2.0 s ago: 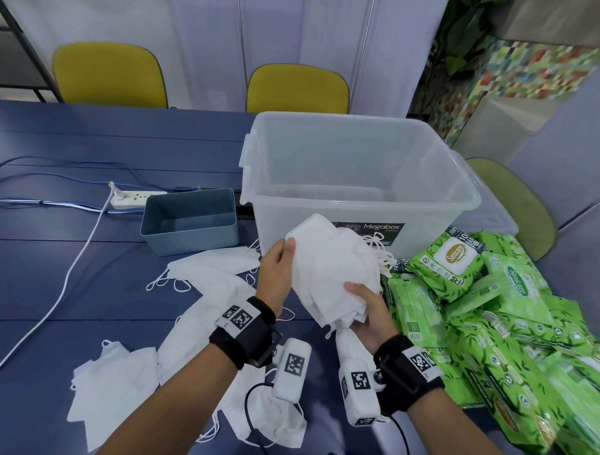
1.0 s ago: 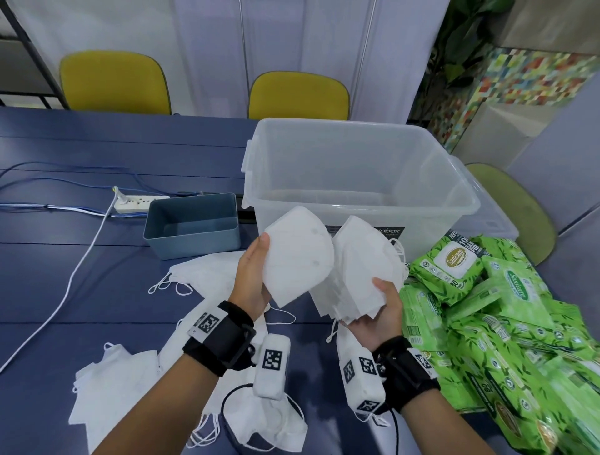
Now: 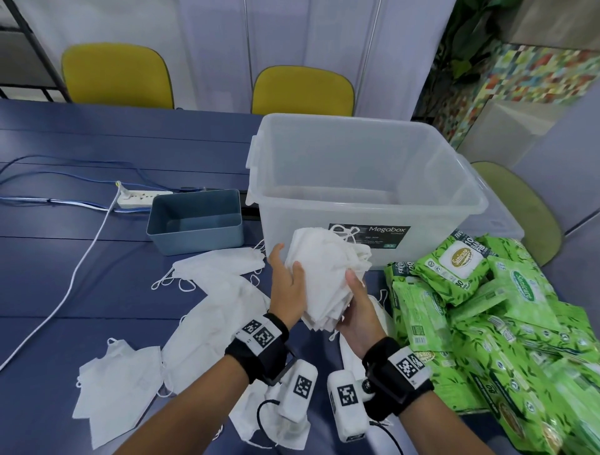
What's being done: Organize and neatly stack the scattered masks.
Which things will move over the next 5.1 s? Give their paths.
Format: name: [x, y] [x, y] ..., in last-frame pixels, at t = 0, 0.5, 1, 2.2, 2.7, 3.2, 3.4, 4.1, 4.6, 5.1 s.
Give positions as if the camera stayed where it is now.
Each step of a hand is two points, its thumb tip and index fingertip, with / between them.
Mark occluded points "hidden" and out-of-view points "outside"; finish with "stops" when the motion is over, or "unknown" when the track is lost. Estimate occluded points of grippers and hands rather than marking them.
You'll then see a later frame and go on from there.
stack of white folded masks: [326, 275] [328, 287] [316, 313] [311, 312] [420, 271] [472, 310] [462, 304] [357, 281] [339, 275] [333, 273]
long white mask: hidden hidden hidden hidden [363, 345] [371, 352] [365, 324] [330, 355] stops
left hand: [296, 260]/[283, 243] [307, 299]/[280, 243] [301, 348]/[300, 277] [312, 329]/[312, 302] [347, 325]/[343, 303] [365, 324]/[354, 309] [365, 281]/[352, 293] [298, 247]/[290, 256] [315, 275]/[316, 258] [289, 249]/[297, 226]
right hand: [342, 274]/[335, 269] [335, 312]/[347, 270] [318, 346]/[333, 273] [301, 324]/[303, 290] [406, 292]/[408, 275] [453, 327]/[469, 301] [447, 319]/[458, 299] [345, 290]/[350, 283] [341, 282]/[335, 273] [337, 287]/[337, 282]

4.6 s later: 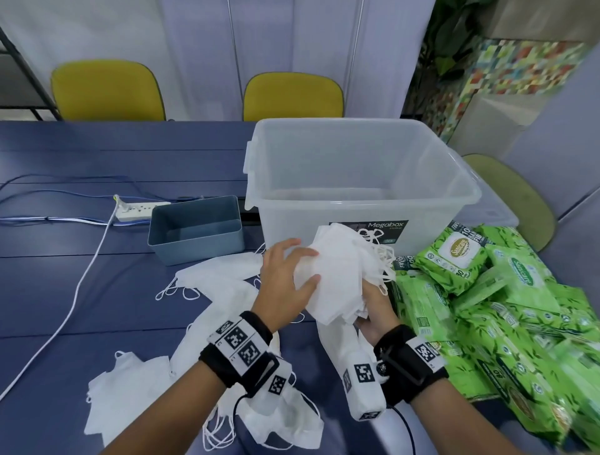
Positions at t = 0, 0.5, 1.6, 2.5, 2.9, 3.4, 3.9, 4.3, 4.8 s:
stack of white folded masks: [342, 272] [336, 270] [321, 299] [326, 307] [329, 312] [324, 311] [337, 286] [364, 272] [379, 276]
long white mask: hidden hidden hidden hidden hidden hidden [260, 329] [260, 342] [298, 337]
left hand: [319, 273]/[318, 256] [292, 249]/[298, 226] [324, 292]/[304, 258] [327, 330]/[320, 288] [326, 340]/[322, 293] [327, 327]/[321, 306] [289, 389]/[290, 336] [273, 435]/[286, 380] [313, 400]/[330, 379]
right hand: [345, 278]/[338, 271] [340, 284]/[341, 279] [327, 304]/[321, 282] [337, 338]/[340, 266] [342, 342]/[340, 296] [329, 340]/[329, 291] [337, 317]/[356, 284] [353, 293]/[373, 266] [368, 294]/[386, 268]

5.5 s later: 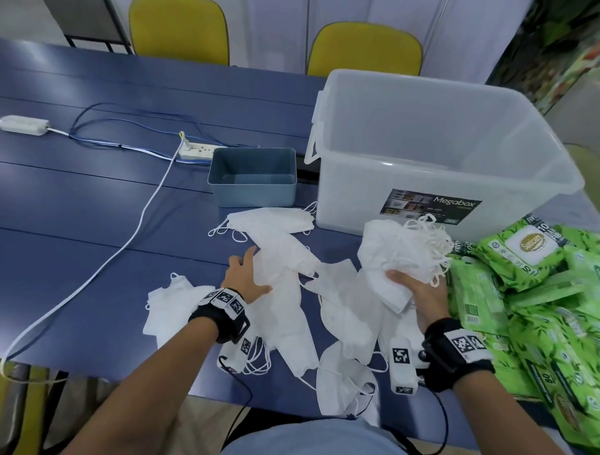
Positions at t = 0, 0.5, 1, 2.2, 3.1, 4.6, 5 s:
stack of white folded masks: [401, 258] [378, 251] [378, 252] [412, 249] [421, 240] [339, 212] [315, 231]
long white mask: [263, 277] [221, 236] [244, 254] [345, 282] [345, 282] hidden hidden
left hand: [272, 287]/[254, 250] [230, 265]/[208, 245] [262, 289]/[230, 262] [277, 284]/[282, 251] [324, 296]/[316, 251] [306, 271]/[292, 209] [309, 253]/[315, 184]
right hand: [386, 275]/[407, 253] [364, 271]/[385, 246] [365, 269]/[387, 247] [397, 265]/[425, 248] [406, 261]/[427, 238] [343, 240]/[358, 196] [315, 257]/[322, 208]

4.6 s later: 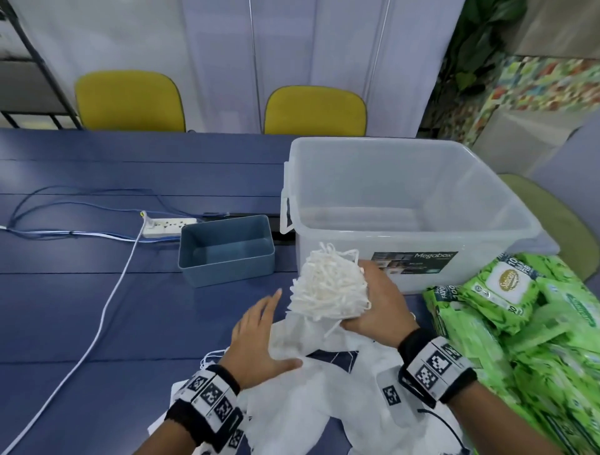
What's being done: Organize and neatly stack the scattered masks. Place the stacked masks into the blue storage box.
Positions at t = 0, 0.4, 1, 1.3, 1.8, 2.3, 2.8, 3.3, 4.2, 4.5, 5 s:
stack of white folded masks: [328, 289] [308, 318] [267, 276] [247, 273] [253, 305] [252, 304] [256, 304] [247, 290] [227, 223] [227, 213] [216, 266]
small blue storage box: [227, 250] [227, 250] [227, 250] [227, 250] [227, 250] [227, 250] [227, 250] [227, 250] [227, 250] [222, 256] [234, 305]
left hand: [304, 362]/[278, 289] [306, 345]/[302, 270] [270, 299]/[274, 277] [253, 295]/[254, 274] [264, 320]/[255, 288] [250, 337]/[228, 279] [255, 326]/[252, 294] [225, 303]/[216, 276] [253, 267]/[241, 244] [235, 283]/[232, 264] [241, 325]/[254, 308]
right hand: [338, 320]/[345, 269] [312, 346]/[311, 288] [274, 293]/[314, 221] [253, 293]/[283, 227] [250, 326]/[249, 281] [268, 331]/[262, 287] [267, 326]/[263, 292] [257, 312]/[252, 272] [229, 231]/[257, 186] [231, 224]/[263, 174] [226, 283]/[232, 226]

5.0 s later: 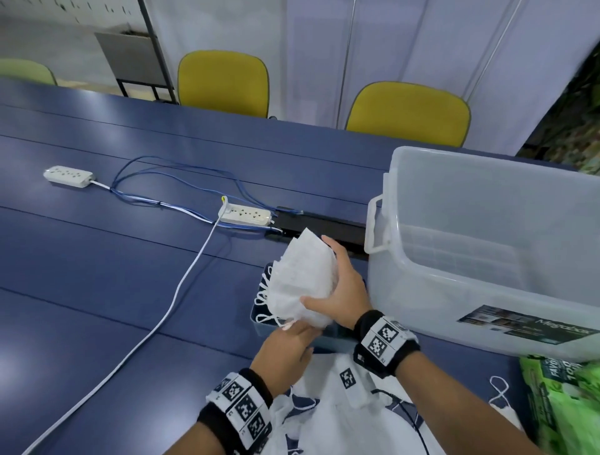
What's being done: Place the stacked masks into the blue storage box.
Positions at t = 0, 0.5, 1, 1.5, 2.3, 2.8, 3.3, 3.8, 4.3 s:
stack of white folded masks: [300, 280] [291, 299] [287, 305] [280, 303] [287, 305] stops
long white mask: hidden hidden hidden hidden hidden hidden hidden outside [441, 454]
left hand: [309, 344]/[325, 328] [286, 335]/[266, 297] [293, 344]/[253, 269] [266, 283]/[257, 264] [252, 278]/[263, 274] [269, 280]/[268, 270] [275, 297]/[259, 269] outside/[386, 432] [398, 448]/[404, 414]
right hand: [304, 298]/[321, 237] [294, 326]/[298, 272] [301, 339]/[299, 264] [274, 296]/[296, 271] [316, 277]/[304, 293] [308, 282]/[311, 295] [378, 298]/[362, 296] outside/[446, 419] outside/[436, 401]

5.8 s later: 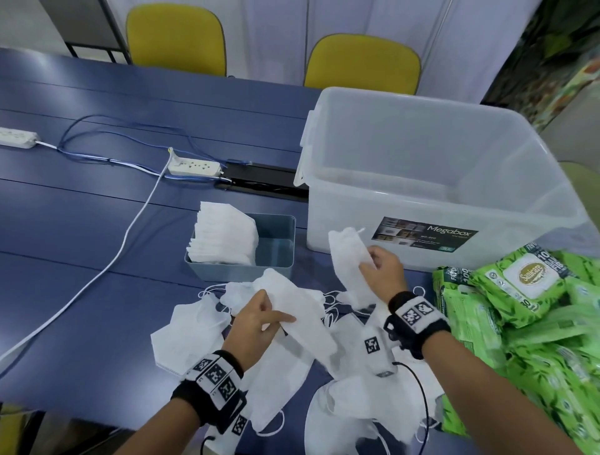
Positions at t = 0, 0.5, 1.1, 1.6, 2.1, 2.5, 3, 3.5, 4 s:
long white mask: [298, 314] [311, 303] [311, 308] [256, 301] [222, 305] [266, 294] [297, 306] [297, 302] [311, 297]
long white mask: [352, 265] [362, 266] [324, 301] [259, 298] [226, 301] [269, 291] [299, 303] [300, 299] [315, 294]
long white mask: [242, 296] [242, 296] [242, 296] [286, 311] [269, 289] [320, 269] [338, 273] [370, 265] [371, 323]
left hand: [276, 321]/[295, 317] [292, 301]/[309, 296] [320, 281]/[319, 275] [252, 288]/[263, 266] [218, 295]/[229, 275] [270, 279]/[279, 270] [312, 270]/[310, 274] [289, 252]/[311, 273] [325, 287]/[323, 272]
right hand: [365, 264]/[359, 261] [374, 269]/[379, 254] [338, 312]/[321, 309] [286, 315]/[278, 292] [304, 295]/[298, 291] [324, 275]/[336, 264] [346, 273]/[349, 260] [352, 276]/[364, 264] [357, 292]/[356, 298]

